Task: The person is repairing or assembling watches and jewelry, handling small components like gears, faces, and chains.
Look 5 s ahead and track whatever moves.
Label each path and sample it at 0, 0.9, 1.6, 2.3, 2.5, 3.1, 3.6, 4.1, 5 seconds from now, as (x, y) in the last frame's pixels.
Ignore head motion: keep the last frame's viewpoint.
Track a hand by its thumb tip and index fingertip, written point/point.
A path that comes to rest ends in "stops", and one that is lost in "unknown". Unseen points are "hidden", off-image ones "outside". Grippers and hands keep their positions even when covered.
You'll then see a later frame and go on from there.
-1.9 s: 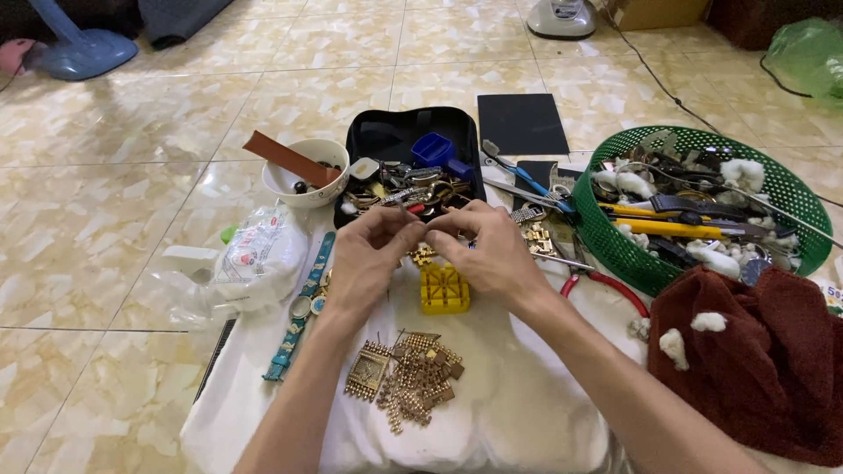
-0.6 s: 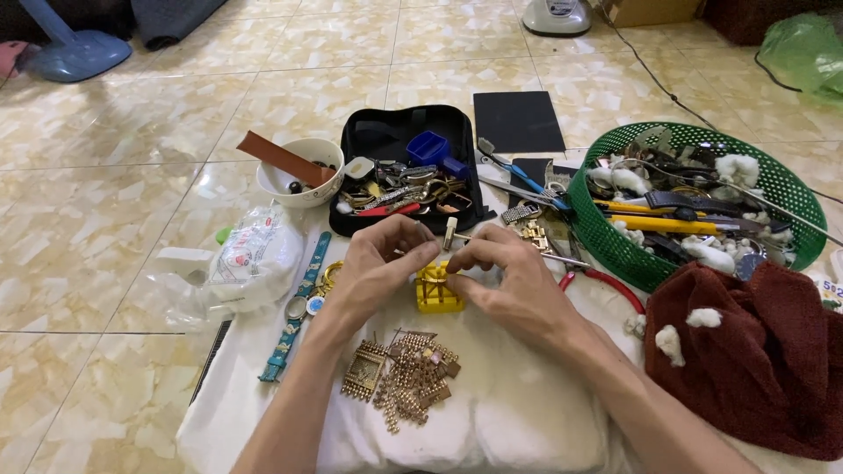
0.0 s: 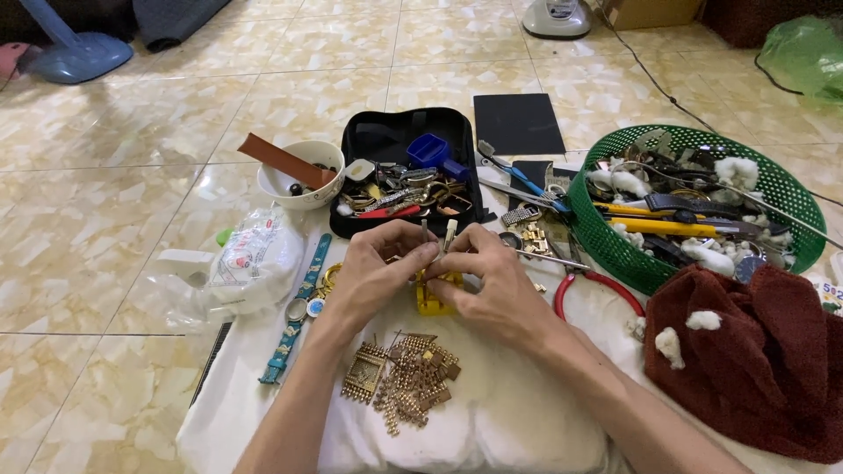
thin metal pin punch: (424, 229) (428, 232) (404, 257) (406, 258) (406, 257) (406, 258) (412, 259) (418, 261) (431, 258)
short gold watch band segment: (424, 274) (433, 270) (446, 267) (448, 263) (449, 263) (449, 265) (449, 266) (448, 272) (451, 275)
left hand: (435, 249)/(436, 238) (437, 246)/(439, 240) (444, 255)/(443, 245) (443, 261)/(443, 253) (442, 266)/(444, 256) (445, 270)/(443, 262) (440, 274)/(445, 258) (441, 280)/(445, 265) (443, 282)/(445, 266)
right hand: (432, 283)/(431, 279) (441, 277)/(439, 275) (463, 282)/(453, 271) (453, 285)/(456, 281) (450, 285)/(455, 282) (448, 285)/(455, 283) (457, 286)/(456, 281) (457, 288)/(458, 285) (477, 289)/(462, 278)

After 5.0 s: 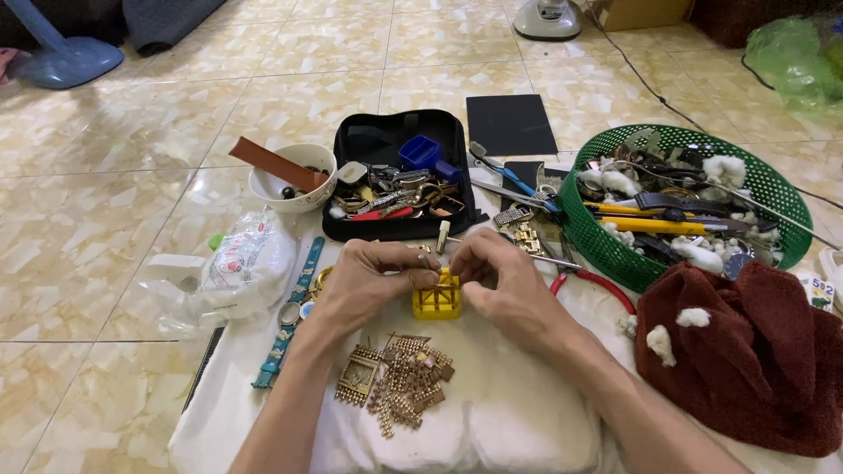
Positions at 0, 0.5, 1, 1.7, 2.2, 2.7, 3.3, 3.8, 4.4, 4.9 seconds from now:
yellow slotted band holder block: (436, 298) (437, 298) (436, 288) (437, 275) stops
small watchmaker's hammer: (537, 258) (537, 258) (537, 258) (537, 258) (537, 258) (537, 258) (498, 256) (507, 234) (505, 232) (508, 226)
thin metal pin punch: (423, 259) (423, 257) (422, 253) (424, 242) (427, 241) stops
left hand: (434, 283)/(436, 267) (434, 279)/(436, 265) (433, 271)/(437, 253) (438, 256)/(440, 240) (439, 250)/(442, 240) (444, 250)/(443, 238) stops
right hand: (469, 290)/(454, 279) (465, 303)/(444, 274) (452, 305)/(448, 259) (449, 294)/(453, 256) (449, 293)/(453, 255) (449, 294)/(452, 251) (500, 260)/(507, 254) (516, 244)/(510, 238) (523, 239)/(510, 237) (533, 234)/(518, 231)

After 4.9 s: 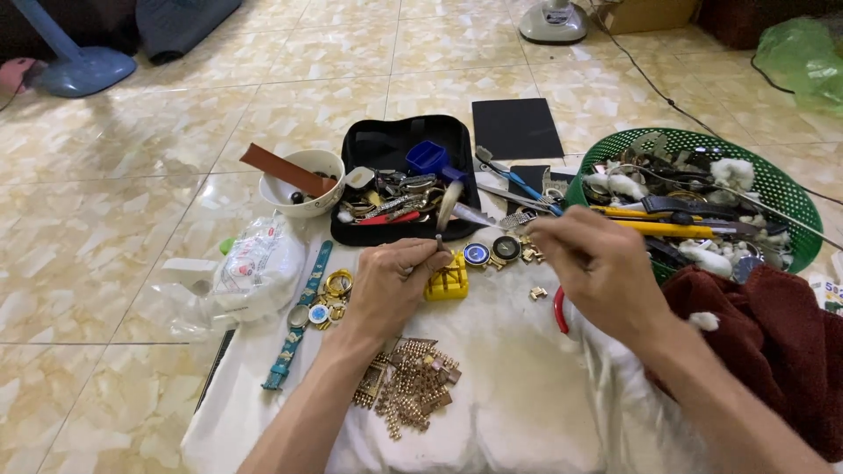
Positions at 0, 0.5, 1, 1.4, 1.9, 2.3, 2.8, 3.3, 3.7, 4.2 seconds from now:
small watchmaker's hammer: (514, 228) (516, 219) (510, 235) (512, 236) (521, 216) (523, 203) (520, 225) (512, 239) (514, 238) (514, 259)
right hand: (539, 235)/(523, 233) (536, 230)/(524, 228) (528, 242)/(512, 243) (531, 246)/(519, 240) (543, 228)/(530, 222) (543, 228)/(531, 223) (539, 232)/(527, 236) (532, 244)/(518, 244) (526, 249)/(511, 241) (510, 265)/(504, 251)

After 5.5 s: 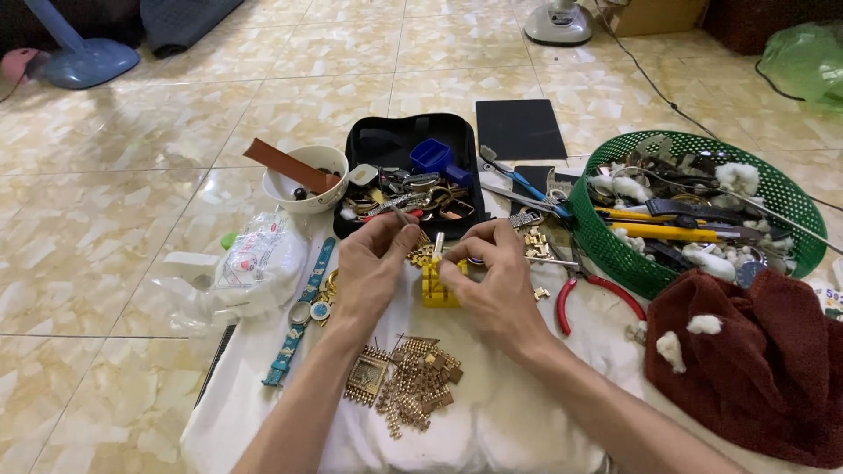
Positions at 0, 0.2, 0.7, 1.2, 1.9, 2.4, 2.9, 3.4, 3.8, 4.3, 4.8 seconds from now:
yellow slotted band holder block: (439, 284) (446, 287) (422, 262) (450, 290) stops
thin metal pin punch: (404, 219) (379, 200) (383, 209) (404, 221) (412, 225) (395, 217) (372, 212) (357, 208) (355, 208) (369, 205) (395, 208)
short gold watch band segment: (424, 252) (403, 222) (403, 230) (433, 243) (426, 248) (411, 250) (385, 258) (385, 258) hidden hidden hidden
gold link watch band piece: (415, 258) (415, 258) hidden hidden hidden hidden (419, 261) (391, 255) (402, 255) (418, 255) (439, 251)
left hand: (417, 228)/(420, 220) (395, 211)/(401, 205) (400, 215)/(401, 210) (430, 235)/(429, 234) (421, 230)/(417, 232) (408, 226)/(398, 228) (361, 210)/(367, 210) (364, 215)/(374, 214) (361, 216)/(374, 216) (377, 204)/(394, 206) (399, 211)/(413, 216)
right hand: (445, 268)/(448, 269) (422, 285)/(425, 283) (397, 286)/(405, 287) (431, 255)/(432, 246) (430, 249)/(433, 252) (420, 253)/(417, 251) (414, 267)/(412, 258) (391, 290)/(395, 283) (400, 270)/(387, 268) (436, 246)/(421, 243) (466, 260)/(448, 261)

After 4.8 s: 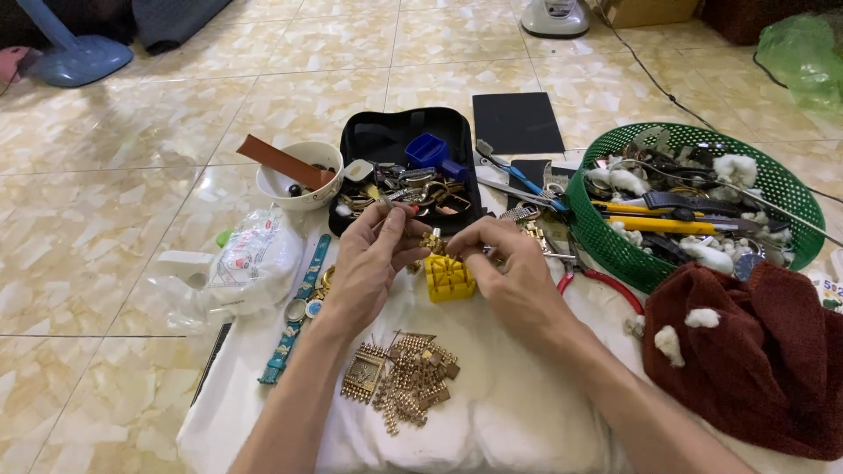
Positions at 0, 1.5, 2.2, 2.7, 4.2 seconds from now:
thin metal pin punch: (391, 204) (426, 232) (400, 258) (421, 261) (409, 215)
gold link watch band piece: (436, 246) (450, 249) (452, 260) (443, 269) (439, 261)
left hand: (395, 207)/(410, 212) (445, 250)/(432, 236) (445, 262)/(440, 248) (441, 237)/(439, 225) (416, 220)/(418, 221)
right hand: (463, 255)/(445, 257) (455, 246)/(451, 243) (463, 271)/(455, 259) (463, 274)/(455, 261) (457, 255)/(451, 253)

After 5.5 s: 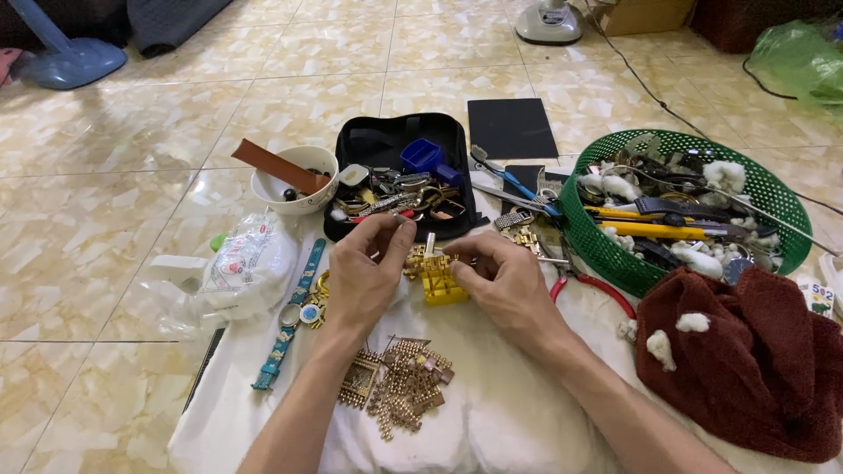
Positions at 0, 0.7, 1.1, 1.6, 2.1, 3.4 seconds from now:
small watchmaker's hammer: (547, 259) (547, 259) (547, 259) (547, 259) (547, 259) (480, 251)
thin metal pin punch: (400, 219) (427, 239) (432, 244) (433, 244) (433, 246) (438, 250)
gold link watch band piece: (433, 263) (443, 268) (444, 269) stops
left hand: (410, 227)/(411, 226) (442, 247)/(440, 238) (446, 255)/(446, 246) (444, 254)/(443, 244) (443, 254)/(443, 248) (446, 259)/(448, 256)
right hand: (454, 271)/(444, 252) (468, 275)/(453, 257) (462, 275)/(457, 263) (460, 276)/(455, 267) (467, 268)/(458, 259) (485, 245)/(490, 247)

